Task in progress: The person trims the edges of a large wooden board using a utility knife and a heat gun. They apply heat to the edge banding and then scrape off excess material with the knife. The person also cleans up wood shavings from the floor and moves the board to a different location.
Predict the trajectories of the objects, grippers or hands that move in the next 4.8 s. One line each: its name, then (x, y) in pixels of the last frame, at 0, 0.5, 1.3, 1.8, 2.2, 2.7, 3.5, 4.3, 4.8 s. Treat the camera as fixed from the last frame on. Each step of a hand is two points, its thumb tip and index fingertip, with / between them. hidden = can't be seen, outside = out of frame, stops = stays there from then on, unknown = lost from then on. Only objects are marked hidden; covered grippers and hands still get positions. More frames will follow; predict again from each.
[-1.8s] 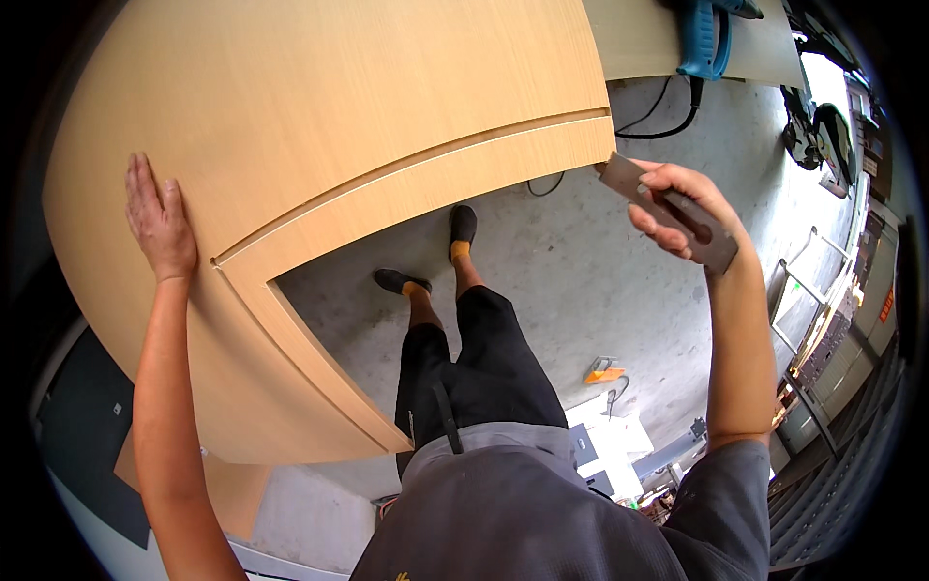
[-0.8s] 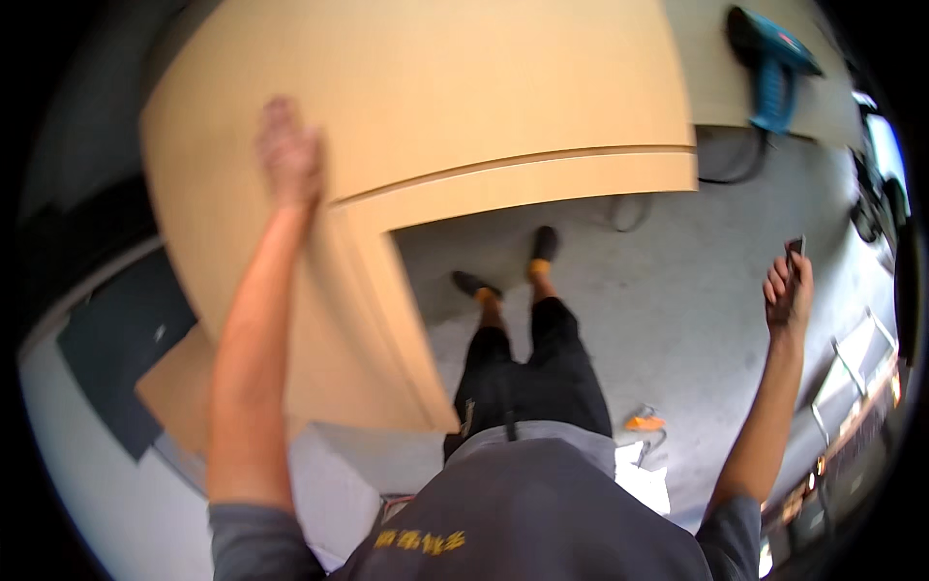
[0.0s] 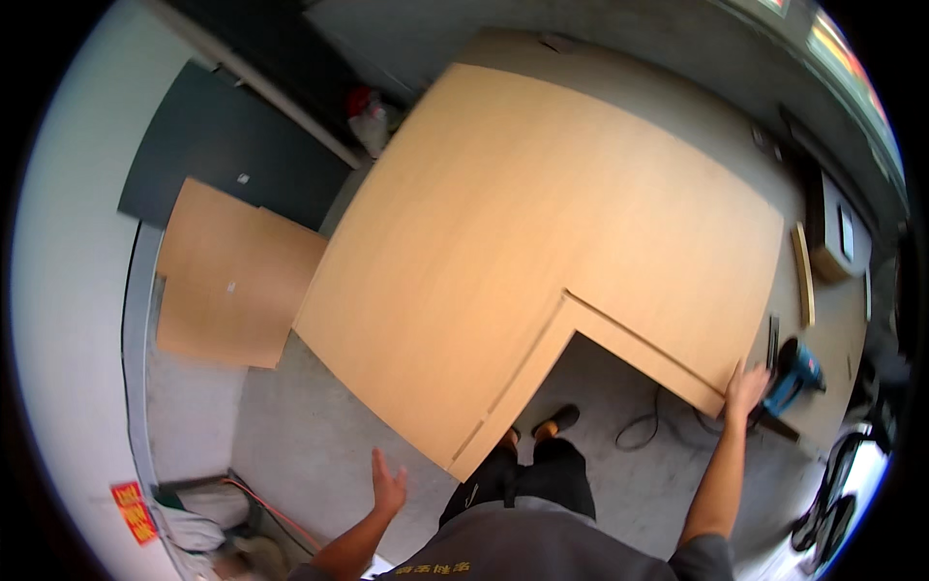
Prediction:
L-shaped wooden board with groove: (530, 232) (478, 252) (371, 245) (323, 279) (288, 294) (273, 275) (268, 272) (261, 283) (261, 283)
left hand: (406, 469)/(387, 450) (361, 396)/(381, 394) (296, 380)/(311, 393) (311, 434)/(321, 444) (284, 427)/(292, 435) (271, 384)/(278, 390) (278, 382)/(283, 387) (261, 356)/(262, 355) (306, 332)/(310, 330)
right hand: (743, 358)/(757, 361) (700, 395)/(695, 399) (482, 200)/(495, 208) (267, 185)/(298, 188) (227, 218)/(249, 219) (210, 228)/(226, 221) (187, 244)/(197, 240) (352, 424)/(360, 421) (337, 507)/(340, 503)

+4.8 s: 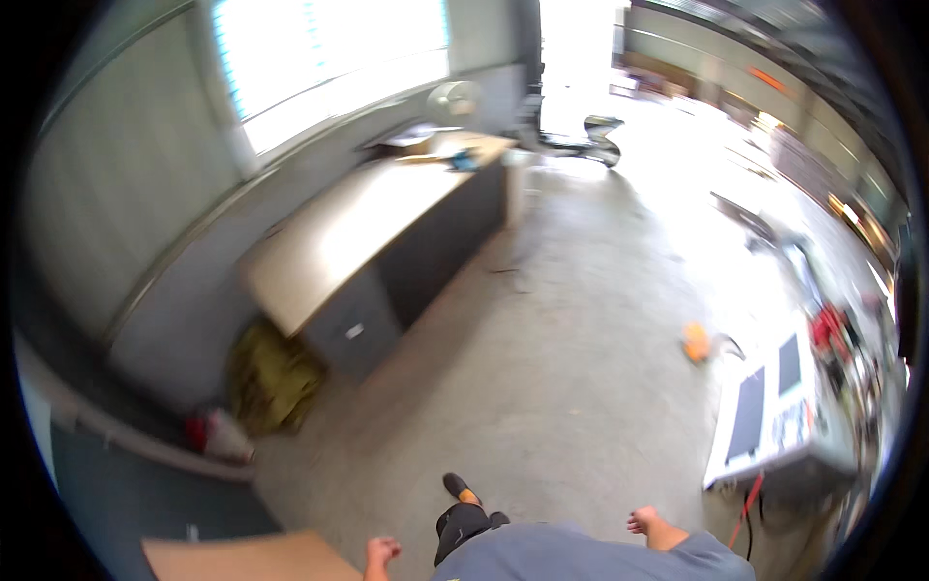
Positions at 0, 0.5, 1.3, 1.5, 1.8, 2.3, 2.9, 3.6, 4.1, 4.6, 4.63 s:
left hand: (395, 546)/(394, 543) (429, 452)/(426, 453) (560, 293)/(554, 298) (539, 287)/(533, 291) (563, 255)/(559, 254) (626, 193)/(623, 194) (632, 195)/(631, 198) (681, 156)/(679, 159) (703, 148)/(700, 153) (696, 150)/(693, 154) (695, 151)/(692, 154)
right hand: (628, 512)/(625, 515) (622, 493)/(617, 492) (660, 374)/(657, 377) (692, 312)/(689, 314) (688, 281)/(686, 283) (720, 199)/(720, 200) (706, 194)/(706, 197) (720, 171)/(721, 174) (715, 170)/(715, 173) (708, 168)/(706, 174) (706, 168)/(705, 174)

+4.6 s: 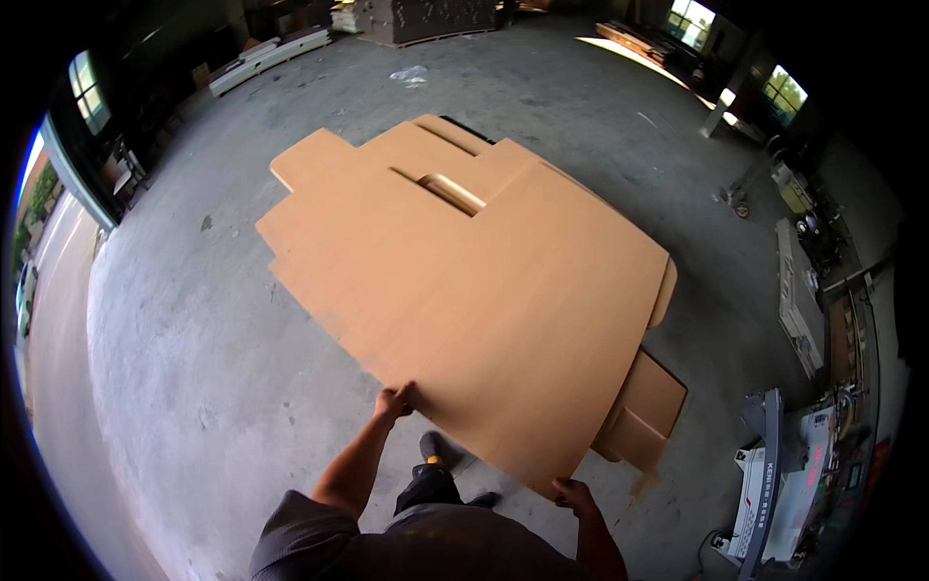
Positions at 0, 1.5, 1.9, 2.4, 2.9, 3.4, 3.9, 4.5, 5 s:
notched wooden board with drilled holes: (479, 305) (486, 337) (489, 348) (482, 355) (508, 364) (635, 489) outside hidden outside
left hand: (409, 382)/(410, 395) (283, 315)/(259, 320) (265, 365)/(271, 390) (269, 370)/(278, 392) (279, 350)/(289, 368) (430, 329)/(439, 336) (653, 434)/(650, 434) (727, 496)/(715, 496) (747, 486)/(734, 486)
right hand: (553, 480)/(555, 485) (621, 494)/(618, 506) (677, 411)/(671, 421) (677, 389)/(669, 394) (712, 421)/(712, 418) outside unknown

